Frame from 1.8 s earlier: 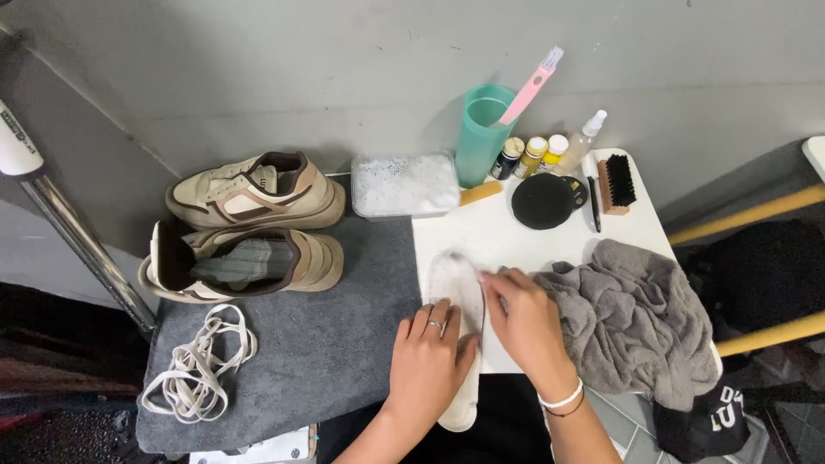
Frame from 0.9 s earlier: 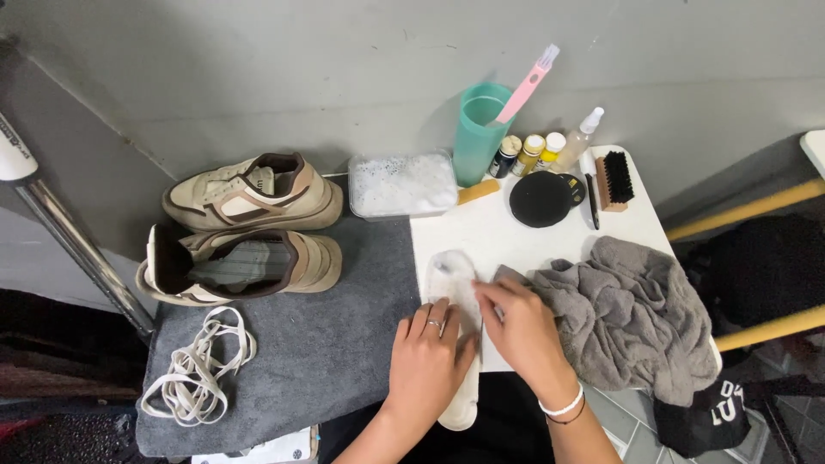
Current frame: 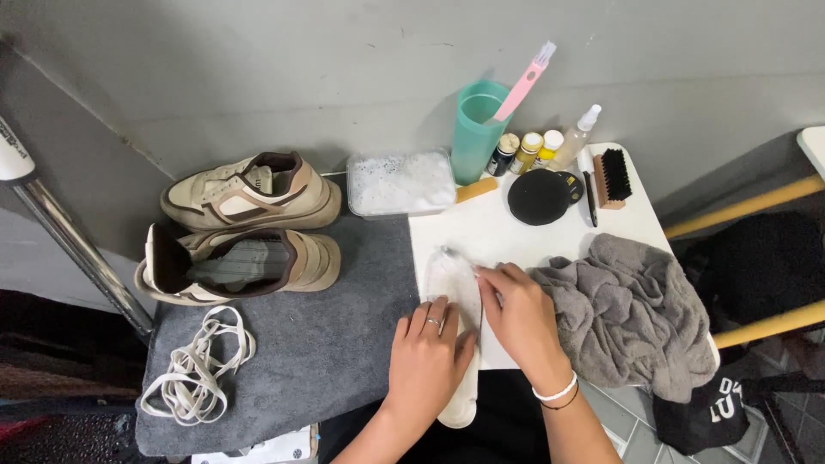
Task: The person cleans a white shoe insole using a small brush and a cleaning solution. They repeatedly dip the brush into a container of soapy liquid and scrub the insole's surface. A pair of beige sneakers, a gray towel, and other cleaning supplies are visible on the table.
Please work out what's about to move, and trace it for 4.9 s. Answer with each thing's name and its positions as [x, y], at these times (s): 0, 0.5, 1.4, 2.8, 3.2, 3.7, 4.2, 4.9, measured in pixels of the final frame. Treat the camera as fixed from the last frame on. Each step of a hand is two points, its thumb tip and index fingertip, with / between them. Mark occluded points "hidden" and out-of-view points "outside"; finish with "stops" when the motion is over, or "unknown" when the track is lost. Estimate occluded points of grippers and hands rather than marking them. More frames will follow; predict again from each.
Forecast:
small clear toothbrush: [474, 269] [465, 275] [475, 277] [475, 278] [476, 283] [491, 281] [490, 284] [500, 311]
right hand: [482, 282]/[475, 270] [476, 291]/[466, 278] [483, 293]/[474, 282] [484, 293]/[476, 294] [485, 299]/[475, 290] [500, 295]/[494, 286] [496, 300]/[491, 295] [503, 333]/[500, 318]

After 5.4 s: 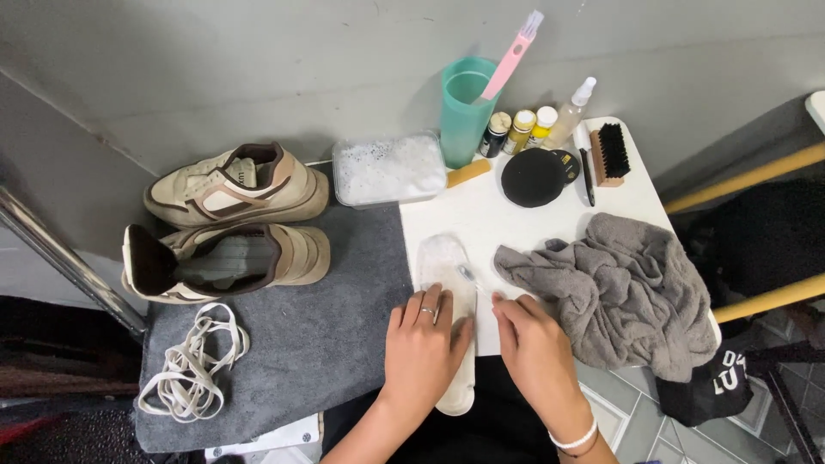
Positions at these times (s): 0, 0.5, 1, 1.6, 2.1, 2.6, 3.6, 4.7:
small clear toothbrush: [491, 295] [491, 292] [475, 269] [460, 269] [465, 258] stops
right hand: [496, 313]/[493, 307] [500, 312]/[495, 306] [486, 289]/[476, 272] [470, 288]/[459, 272] [475, 278]/[466, 261] [474, 275]/[463, 260] [476, 268]/[466, 256] [477, 273]/[468, 264]

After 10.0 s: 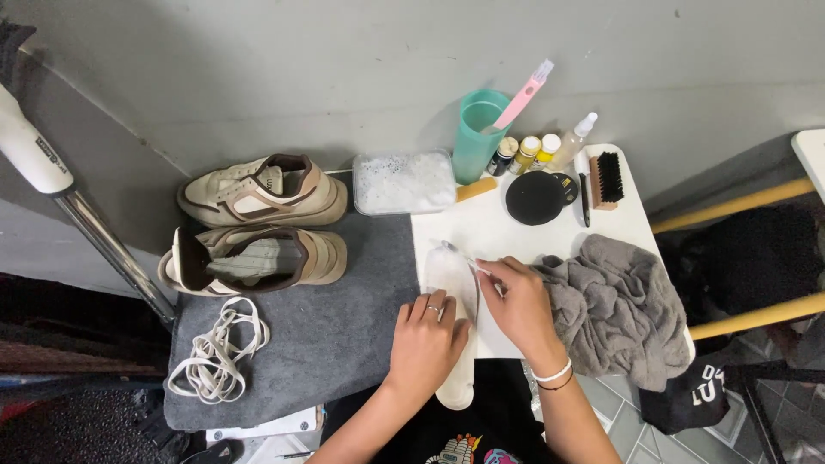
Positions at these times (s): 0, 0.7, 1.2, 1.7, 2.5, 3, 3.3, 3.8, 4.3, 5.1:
small clear toothbrush: [474, 263] [471, 265] [466, 269] [466, 270] [470, 268] [473, 266] [468, 270] [478, 265] [471, 266] [459, 272]
right hand: [481, 275]/[476, 261] [475, 280]/[471, 278] [473, 284]/[465, 277] [475, 287]/[467, 282] [480, 284]/[473, 284] [482, 280]/[474, 274] [477, 285]/[470, 285] [485, 277]/[479, 270] [477, 281]/[475, 286] [465, 284]/[459, 282]

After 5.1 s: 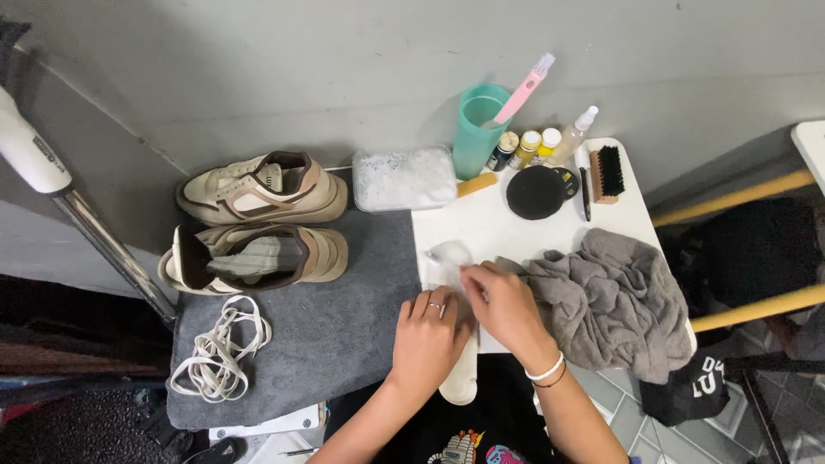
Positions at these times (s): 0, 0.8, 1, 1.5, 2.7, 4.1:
small clear toothbrush: [460, 268] [474, 262] [481, 265] [487, 258] [466, 267] [473, 267]
right hand: [467, 280]/[460, 278] [481, 269]/[481, 274] [489, 274]/[489, 277] [493, 273]/[490, 258] [472, 281]/[469, 283] [485, 274]/[477, 273]

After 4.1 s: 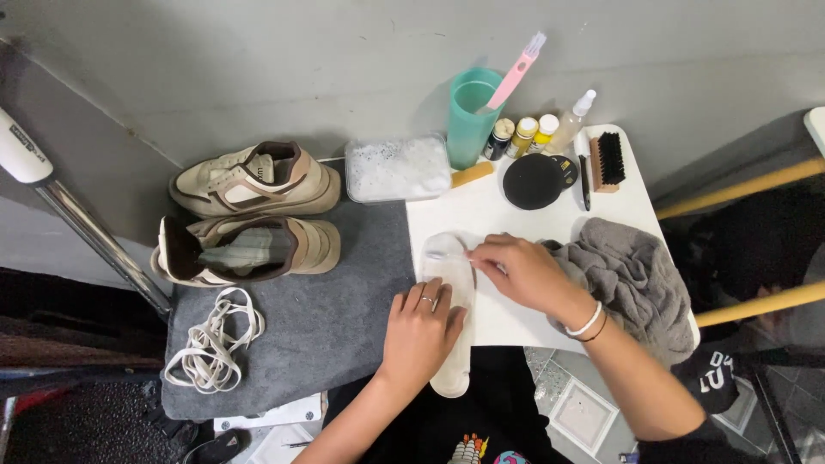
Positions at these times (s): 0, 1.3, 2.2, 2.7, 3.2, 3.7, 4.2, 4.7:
small clear toothbrush: [467, 258] [487, 264] [478, 246] [483, 259] [484, 255] [480, 251] [482, 258] [485, 267]
right hand: [478, 265]/[471, 264] [495, 268]/[491, 271] [487, 253]/[486, 261] [490, 268]/[488, 272] [496, 258]/[491, 264] [492, 257]/[486, 257] [492, 265]/[503, 272] [498, 271]/[495, 277]

